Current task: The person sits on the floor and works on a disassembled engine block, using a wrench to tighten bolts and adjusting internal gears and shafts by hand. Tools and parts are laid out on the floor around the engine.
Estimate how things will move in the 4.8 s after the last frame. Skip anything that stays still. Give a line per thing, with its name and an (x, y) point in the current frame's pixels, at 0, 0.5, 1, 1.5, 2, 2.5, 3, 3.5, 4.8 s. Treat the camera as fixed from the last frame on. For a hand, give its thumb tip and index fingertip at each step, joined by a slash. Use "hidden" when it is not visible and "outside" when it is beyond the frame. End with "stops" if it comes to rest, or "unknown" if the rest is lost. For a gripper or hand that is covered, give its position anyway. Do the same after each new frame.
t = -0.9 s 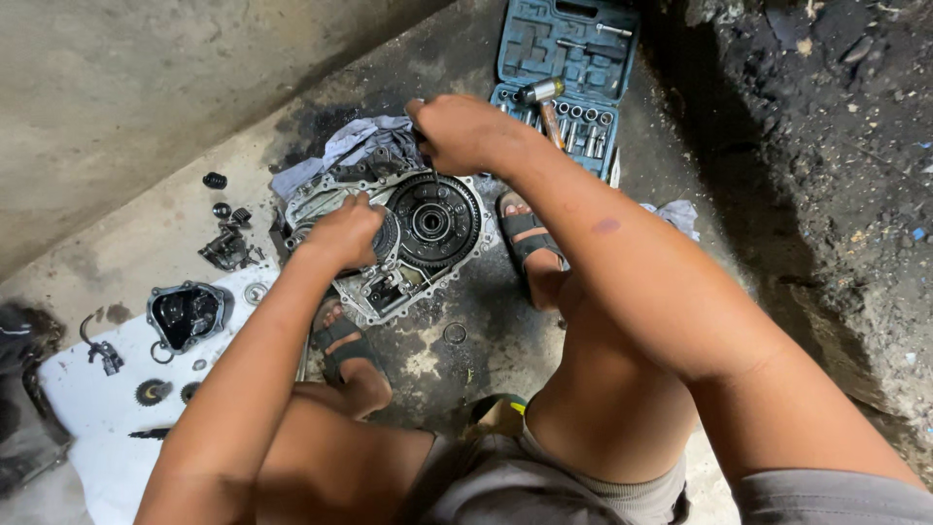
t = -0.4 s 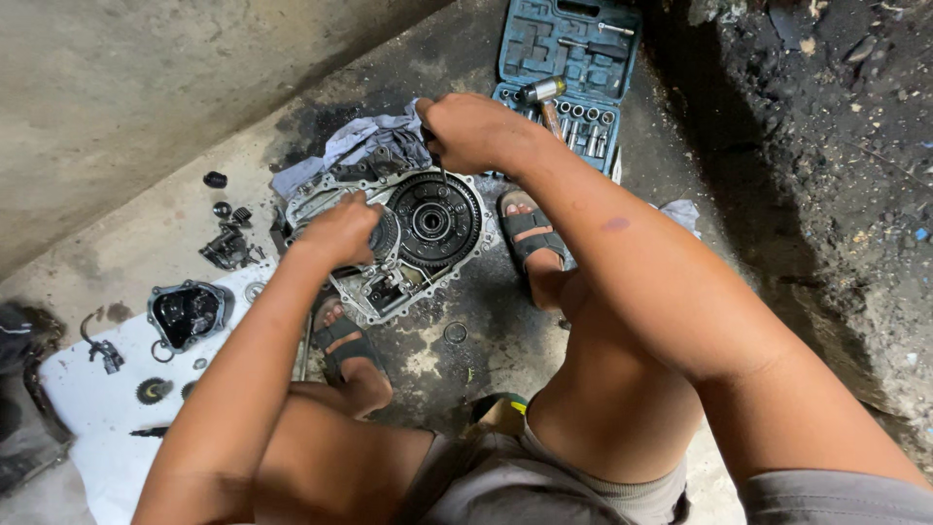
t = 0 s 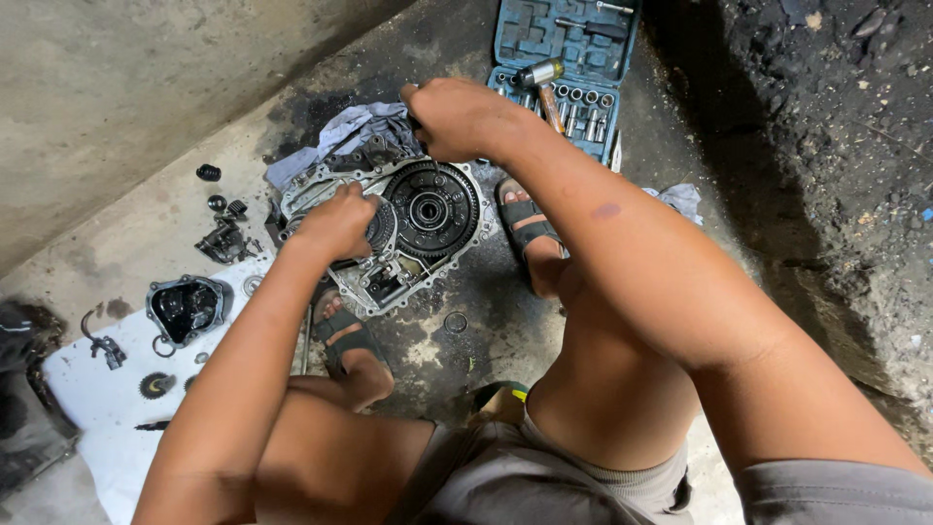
black-handled screwdriver: (429, 150) (431, 153) (438, 158) (434, 154) (427, 153) (440, 149) (441, 150) (436, 134) (443, 137)
left hand: (358, 250)/(364, 207) (358, 255)/(366, 206) (357, 252)/(368, 207) (361, 253)/(367, 207) (364, 250)/(371, 209) (372, 252)/(374, 207) (378, 246)/(374, 208) (331, 230)/(296, 183) (331, 241)/(323, 215)
right hand: (429, 132)/(421, 108) (433, 133)/(422, 103) (436, 136)/(424, 109) (438, 135)/(430, 111) (428, 137)/(422, 111) (444, 134)/(439, 115) (443, 135)/(443, 112) (440, 127)/(439, 110) (448, 130)/(446, 110)

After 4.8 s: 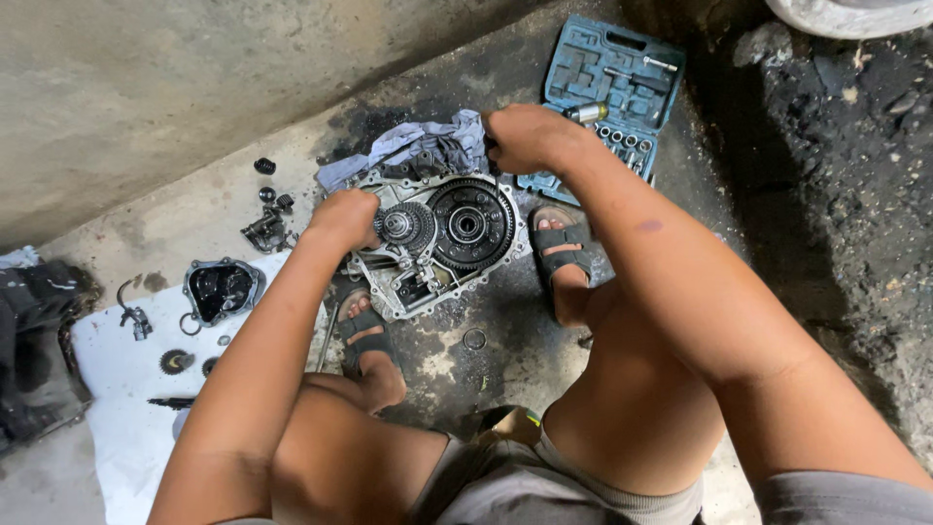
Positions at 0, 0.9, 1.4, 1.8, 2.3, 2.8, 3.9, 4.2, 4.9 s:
black-handled screwdriver: (494, 160) (490, 164) (504, 166) (516, 165) (510, 161) (491, 148) (453, 172) (512, 169) (758, 274)
left hand: (371, 245)/(367, 220) (373, 251)/(358, 197) (381, 247)/(340, 204) (373, 250)/(352, 199) (382, 246)/(351, 203) (368, 259)/(321, 199) (359, 258)/(333, 235) (355, 269)/(328, 246) (351, 282)/(326, 254)
right hand: (500, 155)/(500, 137) (494, 151)/(494, 133) (512, 154)/(512, 129) (523, 156)/(527, 135) (516, 153)/(522, 136) (496, 141)/(501, 128) (458, 186)/(464, 142) (518, 185)/(519, 145) (750, 272)/(782, 267)

